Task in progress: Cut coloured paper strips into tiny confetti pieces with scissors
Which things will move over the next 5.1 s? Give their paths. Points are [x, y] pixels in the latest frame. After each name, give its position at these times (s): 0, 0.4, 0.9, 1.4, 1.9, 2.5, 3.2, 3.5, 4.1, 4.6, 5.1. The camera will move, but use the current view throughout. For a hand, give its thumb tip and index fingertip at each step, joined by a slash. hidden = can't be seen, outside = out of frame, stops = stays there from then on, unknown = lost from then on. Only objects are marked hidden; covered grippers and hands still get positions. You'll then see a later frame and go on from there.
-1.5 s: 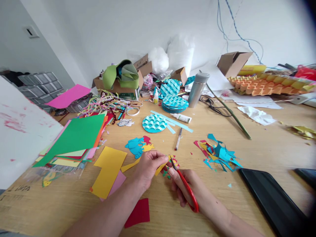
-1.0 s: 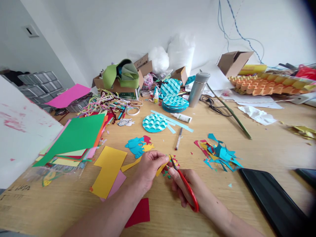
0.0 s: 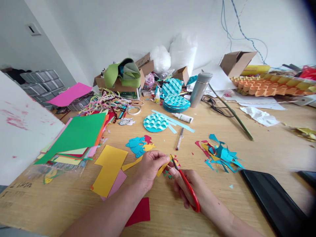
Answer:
small yellow paper strip: [163, 167] [164, 167] [164, 167] [164, 168] [164, 168] [172, 159] [168, 154] [169, 157] [168, 161] stops
left hand: [171, 158]/[171, 163] [172, 158]/[172, 163] [173, 160]/[172, 165] [173, 159]/[172, 164] [173, 160]/[172, 166] [173, 160]/[171, 162] [170, 155]/[167, 155] [170, 158]/[167, 159] [168, 160]/[165, 163] [168, 162]/[166, 164] [168, 163]/[167, 165]
right hand: [165, 168]/[176, 190] [165, 167]/[176, 190] [166, 167]/[177, 188] [167, 168]/[176, 190] [167, 167]/[175, 190] [168, 165]/[176, 188] [171, 165]/[175, 191] [170, 166]/[176, 192] [168, 170]/[177, 196] stops

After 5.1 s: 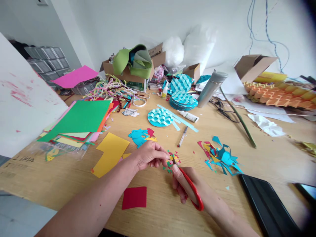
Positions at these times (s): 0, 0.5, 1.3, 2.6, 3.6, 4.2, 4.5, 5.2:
left hand: [171, 157]/[169, 159] [171, 157]/[169, 160] [171, 157]/[168, 160] [171, 156]/[168, 156] [178, 157]/[172, 155] stops
right hand: [170, 165]/[175, 190] [168, 166]/[176, 190] [168, 167]/[177, 192] [169, 164]/[178, 187] [173, 161]/[175, 185] [174, 159]/[176, 184] stops

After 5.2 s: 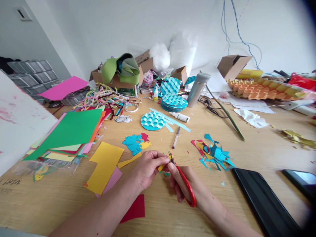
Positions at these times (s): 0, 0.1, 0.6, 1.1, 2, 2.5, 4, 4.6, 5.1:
small yellow paper strip: [162, 167] [162, 167] [164, 166] [168, 160] [167, 157] stops
left hand: [172, 160]/[167, 160] [171, 160]/[167, 161] [172, 161]/[168, 161] [170, 158]/[166, 158] [168, 158]/[166, 156] [166, 158]/[162, 158] [164, 161]/[163, 161] [164, 159]/[162, 159] [166, 157]/[162, 158]
right hand: [167, 161]/[172, 186] [167, 162]/[172, 186] [165, 162]/[172, 185] [165, 162]/[173, 184] [166, 164]/[171, 189] [166, 166]/[171, 192] [162, 172]/[173, 193] [161, 172]/[173, 190] [162, 170]/[173, 189]

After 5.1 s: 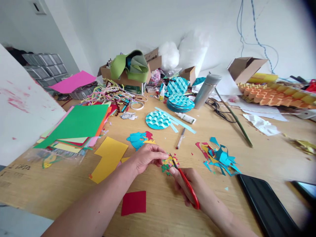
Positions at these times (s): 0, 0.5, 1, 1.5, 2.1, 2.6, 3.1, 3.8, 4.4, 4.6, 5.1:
small yellow paper strip: [169, 157] [170, 155] [171, 155] [170, 157] [167, 162] [169, 164] [167, 165] [167, 165] [167, 165] [168, 165] [172, 158]
right hand: [166, 168]/[176, 188] [172, 163]/[173, 187] [171, 163]/[174, 188] [171, 163]/[173, 188] [169, 164]/[174, 187] [169, 164]/[175, 186] [167, 166]/[176, 188] [167, 167]/[176, 188] [166, 167]/[176, 187] [167, 165]/[176, 187] [168, 163]/[176, 185]

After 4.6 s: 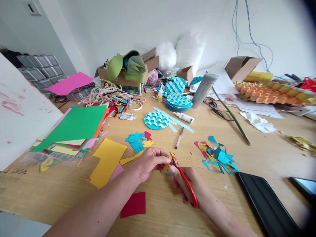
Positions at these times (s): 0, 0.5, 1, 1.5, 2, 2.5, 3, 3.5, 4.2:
red-handled scissors: [185, 179] [186, 178] [187, 179] [190, 172] [208, 206] [206, 216] [203, 215] [202, 215] [200, 212]
small yellow paper strip: [167, 165] [170, 158] [167, 153] [169, 158] [175, 178] [176, 185] [175, 185] stops
left hand: [173, 160]/[169, 159] [173, 160]/[167, 158] [170, 155]/[165, 155] [171, 158]/[166, 157] [177, 181]/[172, 176] [176, 187]/[173, 181] stops
right hand: [165, 166]/[175, 187] [166, 163]/[176, 185] [170, 164]/[174, 189] [175, 156]/[176, 179] [185, 191]/[196, 222] [182, 203]/[199, 236] [180, 205]/[199, 234] [179, 206]/[198, 231] [177, 205]/[195, 227]

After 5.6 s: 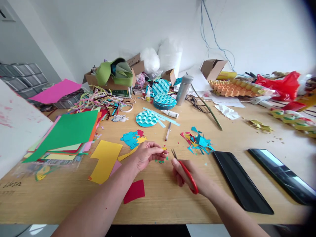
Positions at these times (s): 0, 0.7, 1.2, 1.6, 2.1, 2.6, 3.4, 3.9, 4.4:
red-handled scissors: [186, 171] [179, 169] [178, 168] [178, 168] [177, 168] [178, 168] [179, 168] [181, 167] [177, 168]
right hand: [172, 159]/[177, 179] [165, 158]/[171, 179] [164, 158]/[171, 176] [163, 158]/[171, 176] [163, 159]/[171, 176] [162, 159]/[172, 176] [162, 162]/[174, 176] [169, 153]/[171, 176] [162, 158]/[169, 177]

